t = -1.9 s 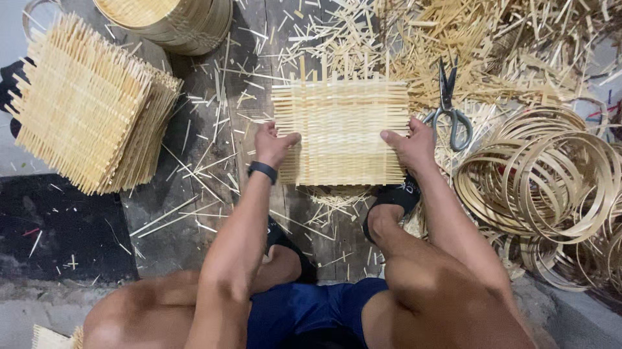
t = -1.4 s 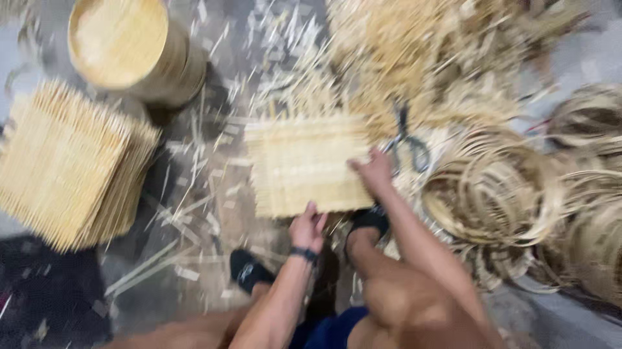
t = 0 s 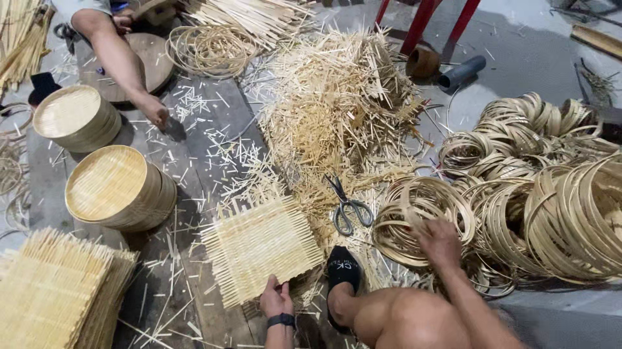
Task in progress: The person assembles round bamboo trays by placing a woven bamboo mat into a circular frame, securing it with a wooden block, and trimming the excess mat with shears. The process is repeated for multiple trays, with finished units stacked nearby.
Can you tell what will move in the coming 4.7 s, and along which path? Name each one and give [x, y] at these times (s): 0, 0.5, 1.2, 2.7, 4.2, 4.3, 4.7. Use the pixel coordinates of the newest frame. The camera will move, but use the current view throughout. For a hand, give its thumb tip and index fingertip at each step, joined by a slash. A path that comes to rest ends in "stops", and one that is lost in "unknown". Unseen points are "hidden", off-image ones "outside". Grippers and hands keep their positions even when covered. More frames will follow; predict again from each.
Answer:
thin bamboo hoop: [428, 213] [440, 205] [335, 145] [266, 170] [265, 239] stops
left hand: [268, 269]/[271, 272] [296, 281]/[301, 281] [265, 185]/[262, 165] [249, 228]/[233, 214] [229, 252]/[225, 250] stops
right hand: [411, 231]/[421, 226] [453, 195]/[460, 199] [412, 91]/[411, 132] [311, 129]/[297, 143] [297, 223]/[297, 219] stops

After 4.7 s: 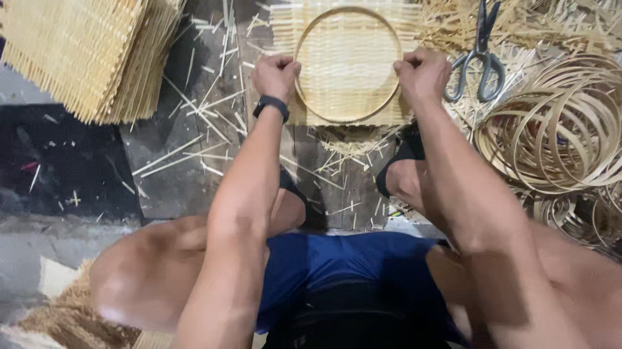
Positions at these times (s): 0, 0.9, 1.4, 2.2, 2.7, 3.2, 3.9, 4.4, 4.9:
woven bamboo mat: [347, 64] [347, 64] [347, 60] [360, 68] [358, 69] [355, 70] [354, 75] [348, 96] [349, 80]
thin bamboo hoop: [348, 65] [350, 67] [350, 72] [355, 78] [356, 74] [353, 75] [346, 88] [347, 93] [349, 80]
left hand: [298, 61]/[292, 56] [304, 57]/[299, 48] [341, 28]/[339, 5] [355, 21]/[355, 9] [363, 11]/outside [360, 10]/[358, 1] [346, 32]/[344, 30] [351, 23]/[340, 35] [364, 42]/[353, 24]
right hand: [398, 60]/[405, 56] [391, 54]/[399, 50] [342, 118]/[352, 55] [329, 128]/[329, 88] [338, 116]/[342, 127] [343, 113]/[348, 109] [315, 139]/[325, 93] [362, 35]/[359, 42] [444, 28]/[439, 3]

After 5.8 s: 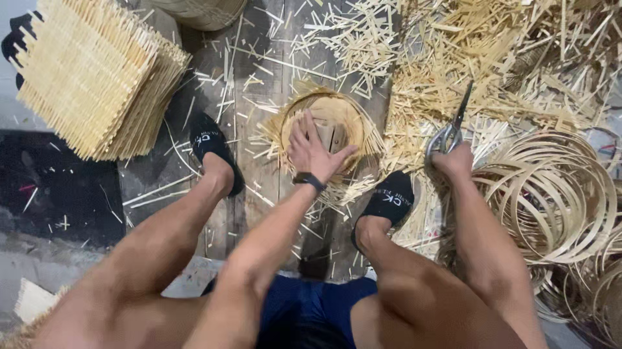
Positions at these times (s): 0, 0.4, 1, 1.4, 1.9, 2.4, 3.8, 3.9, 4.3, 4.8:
woven bamboo mat: [324, 131] [331, 136] [340, 139] stops
thin bamboo hoop: [324, 133] [331, 136] [340, 139] stops
large metal shears: [453, 131] [439, 156] [402, 134] [405, 132] [397, 134] [395, 133] [401, 132] [402, 130] [409, 131] [404, 130]
round wooden block with handle: [328, 135] [333, 139] [341, 141] stops
left hand: [352, 148]/[305, 110] [345, 159]/[325, 106] [364, 154]/[332, 108] [357, 165]/[342, 111] [352, 168]/[347, 114] [362, 166]/[355, 116] [357, 173]/[361, 124] [356, 174]/[364, 127] [368, 163]/[344, 117] [347, 171]/[356, 122]
right hand: [429, 153]/[453, 144] [420, 159]/[438, 162] [412, 147]/[428, 137] [413, 141]/[425, 134] [399, 150]/[426, 142] [405, 146]/[422, 133] [410, 146]/[429, 142] [411, 142]/[430, 140] [413, 140]/[432, 137] [411, 138]/[429, 135]

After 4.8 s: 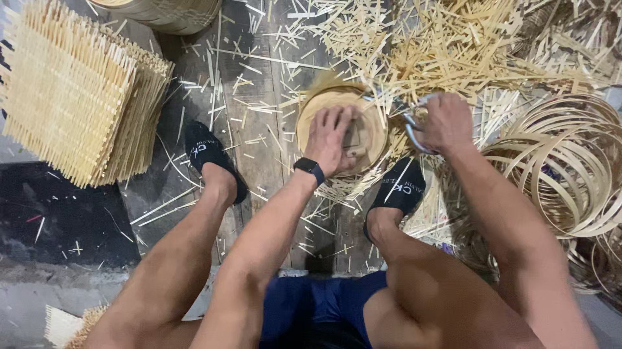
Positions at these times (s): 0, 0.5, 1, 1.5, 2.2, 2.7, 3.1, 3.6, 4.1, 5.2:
woven bamboo mat: [341, 128] [346, 129] [344, 130] [344, 134] [342, 138] [350, 141] [347, 141] [347, 140] [346, 123] [313, 108]
thin bamboo hoop: [341, 128] [346, 129] [344, 130] [344, 134] [342, 138] [350, 141] [347, 141] [347, 140] [346, 123] [313, 108]
large metal shears: [405, 110] [397, 108] [404, 112] [405, 116] [447, 87] stops
round wooden block with handle: [342, 132] [347, 131] [345, 133] [345, 136] [343, 140] [348, 145] [346, 144] [345, 141] [345, 123] [416, 140]
left hand: [350, 160]/[353, 108] [358, 154]/[351, 101] [349, 157]/[364, 111] [333, 161]/[363, 120] [360, 135]/[359, 109] [359, 93]/[347, 91] [329, 87]/[323, 78] [312, 125]/[306, 123] [331, 155]/[335, 153] [268, 90]/[266, 92]
right hand: [414, 117]/[433, 111] [404, 121]/[429, 106] [411, 122]/[431, 122] [420, 130]/[432, 120] [435, 110]/[469, 104] [373, 128]/[382, 128] [379, 138]/[385, 137] [381, 139]/[384, 138] [372, 144]/[373, 149] [463, 141]/[420, 124]

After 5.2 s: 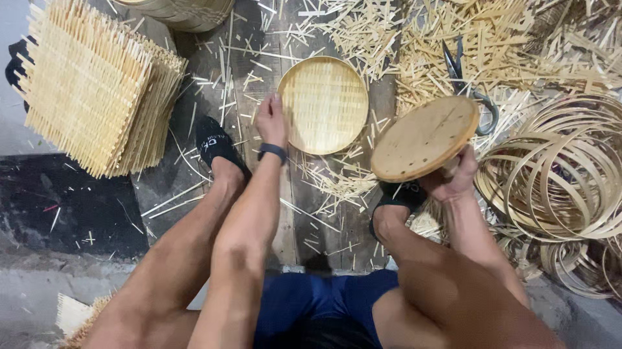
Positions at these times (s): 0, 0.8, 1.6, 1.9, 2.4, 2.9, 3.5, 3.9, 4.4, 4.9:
woven bamboo mat: [322, 106] outside outside outside outside outside hidden hidden hidden outside
thin bamboo hoop: [322, 106] outside outside outside outside outside hidden hidden hidden outside
round wooden block with handle: [425, 139] [366, 140] [367, 146] [368, 146] [365, 143] [357, 123] [333, 112] stops
stack of round bamboo trays: [181, 12] [181, 12] [181, 12] [181, 12] [181, 12] [181, 12] [181, 12] [181, 12] [181, 12] outside
woven bamboo mat: [86, 85] [86, 85] [86, 85] [86, 85] [86, 85] [83, 77] [59, 77] [110, 87] stops
left hand: [278, 87]/[276, 90] outside outside outside outside [156, 94]/[109, 67] [79, 108]/[80, 118] [170, 140]/[136, 110] [247, 90]/[223, 65] [231, 2]/[146, 4]
right hand: [472, 140]/[429, 123] [395, 152]/[379, 131] [399, 159]/[382, 134] [399, 158]/[384, 134] [398, 152]/[383, 133] [427, 127]/[400, 130] [372, 144]/[370, 151] [381, 142]/[375, 149] [379, 145]/[373, 153] [391, 175]/[382, 178]

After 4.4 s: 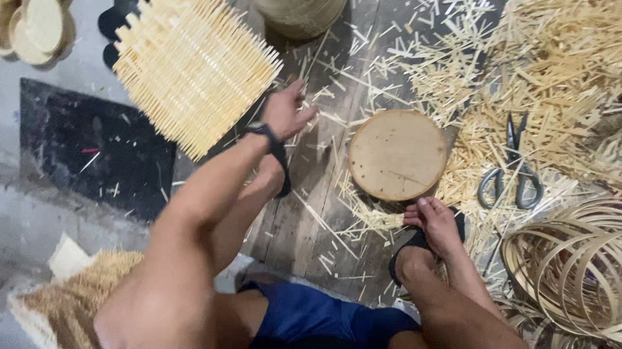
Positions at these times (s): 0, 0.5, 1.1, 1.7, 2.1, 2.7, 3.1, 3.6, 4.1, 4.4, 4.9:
stack of round bamboo trays: [299, 15] outside outside outside stops
woven bamboo mat: [197, 74] [197, 74] [197, 74] [193, 61] [194, 69] [408, 165] [399, 160] [398, 161] [397, 164] [401, 173] [422, 204]
thin bamboo hoop: hidden hidden hidden hidden hidden hidden hidden hidden hidden outside [528, 215]
left hand: [317, 109]/[301, 81] [329, 31]/[255, 10] [355, 16]/outside [238, 123]/[223, 100] [229, 112]/[218, 82] [379, 217]/[400, 206] [355, 153]/[350, 140] [367, 210]/[400, 175] [362, 219]/[388, 185] [379, 215]/[394, 173] [444, 117]/[462, 116]
right hand: [420, 196]/[411, 201] [423, 227]/[412, 227] [422, 223]/[410, 222] [433, 201]/[424, 200] [437, 199]/[428, 197] [464, 183]/[452, 171] [437, 180]/[441, 170] [436, 183]/[443, 175] [553, 278]/[588, 281] [589, 337]/[594, 340] [587, 335]/[590, 318]

